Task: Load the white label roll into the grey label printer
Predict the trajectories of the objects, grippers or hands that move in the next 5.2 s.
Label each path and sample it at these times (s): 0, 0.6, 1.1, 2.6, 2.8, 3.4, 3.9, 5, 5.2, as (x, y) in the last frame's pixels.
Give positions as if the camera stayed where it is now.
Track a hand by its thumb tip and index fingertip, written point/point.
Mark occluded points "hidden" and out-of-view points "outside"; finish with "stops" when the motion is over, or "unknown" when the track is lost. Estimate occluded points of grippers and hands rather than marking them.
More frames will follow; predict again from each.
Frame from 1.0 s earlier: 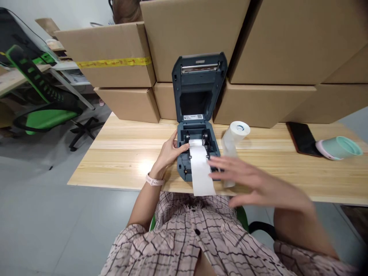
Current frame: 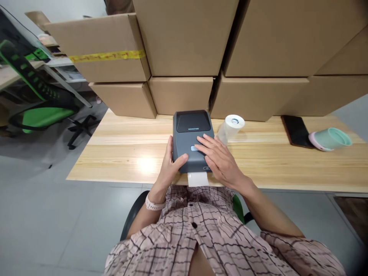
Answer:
grey label printer with hinged lid: (193, 141) (191, 116) stops
small narrow white paper roll: hidden hidden hidden (190, 139) (188, 140) (243, 142) (251, 143) hidden hidden
large white label roll: (232, 126) (232, 126) (232, 126) (232, 126) (232, 126) (232, 126) (232, 126) (191, 132) (190, 134)
left hand: (187, 154)/(171, 134) (186, 177)/(188, 191) (180, 172)/(184, 185) (180, 141)/(172, 118) stops
right hand: (206, 158)/(193, 148) (204, 165)/(194, 149) (203, 175)/(198, 147) (192, 136)/(188, 139) (191, 137)/(184, 140) (245, 153)/(230, 147) (250, 148)/(244, 139) (192, 143)/(185, 129) (189, 145)/(186, 131)

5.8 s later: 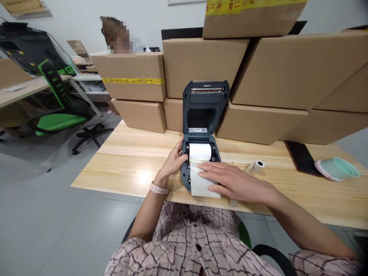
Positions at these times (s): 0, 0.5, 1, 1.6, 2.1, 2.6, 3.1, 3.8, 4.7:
grey label printer with hinged lid: (201, 135) (201, 135) (201, 135) (200, 136) (203, 157) (203, 158) (205, 160) (205, 160) (205, 139)
left hand: (190, 155)/(186, 135) (189, 155)/(186, 136) (190, 154)/(186, 140) (202, 181)/(178, 156) (187, 172)/(172, 151) (194, 171)/(180, 150) (194, 193)/(196, 207) (174, 179)/(179, 180) (187, 145)/(183, 133)
right hand: (208, 188)/(197, 176) (204, 196)/(197, 178) (201, 208)/(194, 178) (235, 70)/(214, 77) (223, 174)/(213, 159) (217, 184)/(211, 168) (215, 183)/(211, 167) (223, 181)/(218, 161) (225, 105)/(226, 85)

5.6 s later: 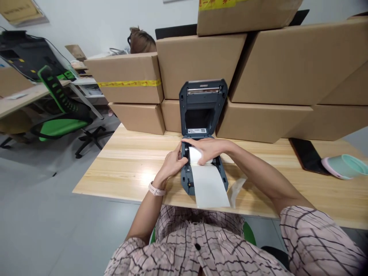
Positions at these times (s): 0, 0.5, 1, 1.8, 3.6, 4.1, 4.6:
small narrow white paper roll: (261, 168) (261, 168) (261, 168) (198, 160) stops
large white label roll: (200, 155) (247, 137) (237, 147) stops
right hand: (200, 163)/(182, 139) (246, 146)/(244, 112) (268, 157)/(259, 139) (192, 163)/(192, 158) (214, 197)/(195, 189) (218, 197)/(195, 191) (239, 82)/(228, 74)

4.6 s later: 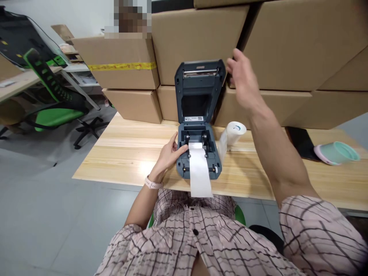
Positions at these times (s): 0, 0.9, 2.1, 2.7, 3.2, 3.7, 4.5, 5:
grey label printer with hinged lid: (197, 124) (198, 147) (199, 149) (196, 126) (197, 123) stops
small narrow white paper roll: (195, 146) (195, 146) (195, 146) (195, 146) (195, 144) (199, 147) (246, 153) (246, 153)
large white label roll: (233, 133) (233, 133) (233, 133) (233, 133) (233, 133) (233, 133) (233, 133) (227, 122)
left hand: (187, 147)/(177, 133) (191, 156)/(177, 138) (163, 166)/(169, 178) (191, 143)/(183, 125) (186, 146)/(179, 122) stops
right hand: (236, 61)/(226, 54) (215, 163)/(203, 151) (213, 175)/(202, 151) (211, 67)/(216, 36) (197, 140)/(192, 144) (204, 152)/(190, 147) (243, 141)/(238, 125) (223, 134)/(211, 121)

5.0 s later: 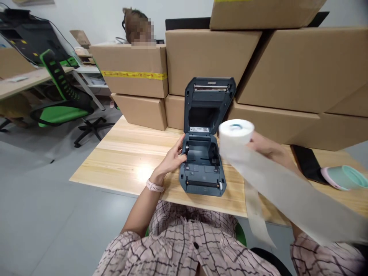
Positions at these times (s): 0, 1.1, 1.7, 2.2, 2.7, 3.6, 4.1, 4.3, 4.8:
grey label printer with hinged lid: (203, 136) (203, 136) (203, 136) (203, 136) (203, 144) (203, 159) stops
large white label roll: (236, 138) (200, 153) (200, 153) (200, 153) (200, 153) hidden hidden hidden hidden
left hand: (188, 157)/(186, 133) (190, 155)/(188, 135) (190, 155)/(190, 137) (197, 169)/(182, 146) (197, 181)/(177, 154) (193, 172)/(181, 149) (191, 196)/(186, 215) (198, 198)/(191, 213) (176, 181)/(178, 173)
right hand: (231, 150)/(218, 135) (203, 208)/(191, 180) (198, 224)/(190, 181) (209, 226)/(195, 185) unknown

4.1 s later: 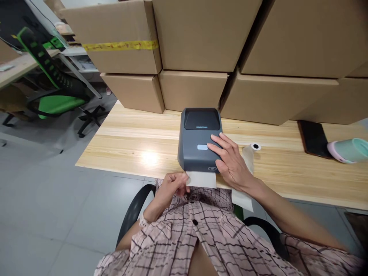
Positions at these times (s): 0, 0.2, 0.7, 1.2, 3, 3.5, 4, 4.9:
small narrow white paper roll: (254, 149) (254, 149) (254, 149) (254, 149) (254, 149) (254, 149) (283, 148) (196, 136)
large white label roll: hidden hidden hidden hidden (257, 117) (237, 126) stops
left hand: (189, 173)/(185, 190) (196, 174)/(190, 189) (174, 161)/(175, 153) (182, 164)/(180, 143) (184, 139)/(183, 118) (184, 139)/(182, 118) (184, 139)/(182, 118) (188, 136)/(182, 118)
right hand: (217, 161)/(207, 146) (215, 162)/(204, 147) (207, 167)/(201, 149) (228, 172)/(225, 138) (254, 129)/(253, 86) (260, 139)/(258, 120) (265, 154)/(242, 145) (203, 165)/(193, 155)

